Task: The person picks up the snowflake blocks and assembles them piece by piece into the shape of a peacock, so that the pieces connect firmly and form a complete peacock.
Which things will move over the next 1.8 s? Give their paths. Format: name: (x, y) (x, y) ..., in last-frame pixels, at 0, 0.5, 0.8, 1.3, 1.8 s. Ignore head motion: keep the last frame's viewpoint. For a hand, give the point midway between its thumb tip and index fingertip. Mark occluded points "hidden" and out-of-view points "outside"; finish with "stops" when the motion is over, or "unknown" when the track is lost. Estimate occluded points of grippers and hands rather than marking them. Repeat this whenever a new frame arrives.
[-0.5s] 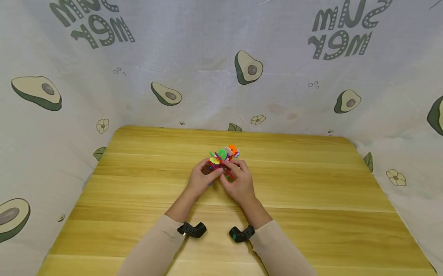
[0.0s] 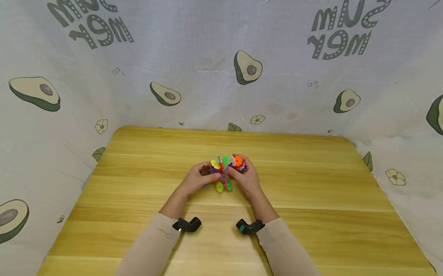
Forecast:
left hand: (227, 171) (216, 158) (217, 158) (224, 161) unknown

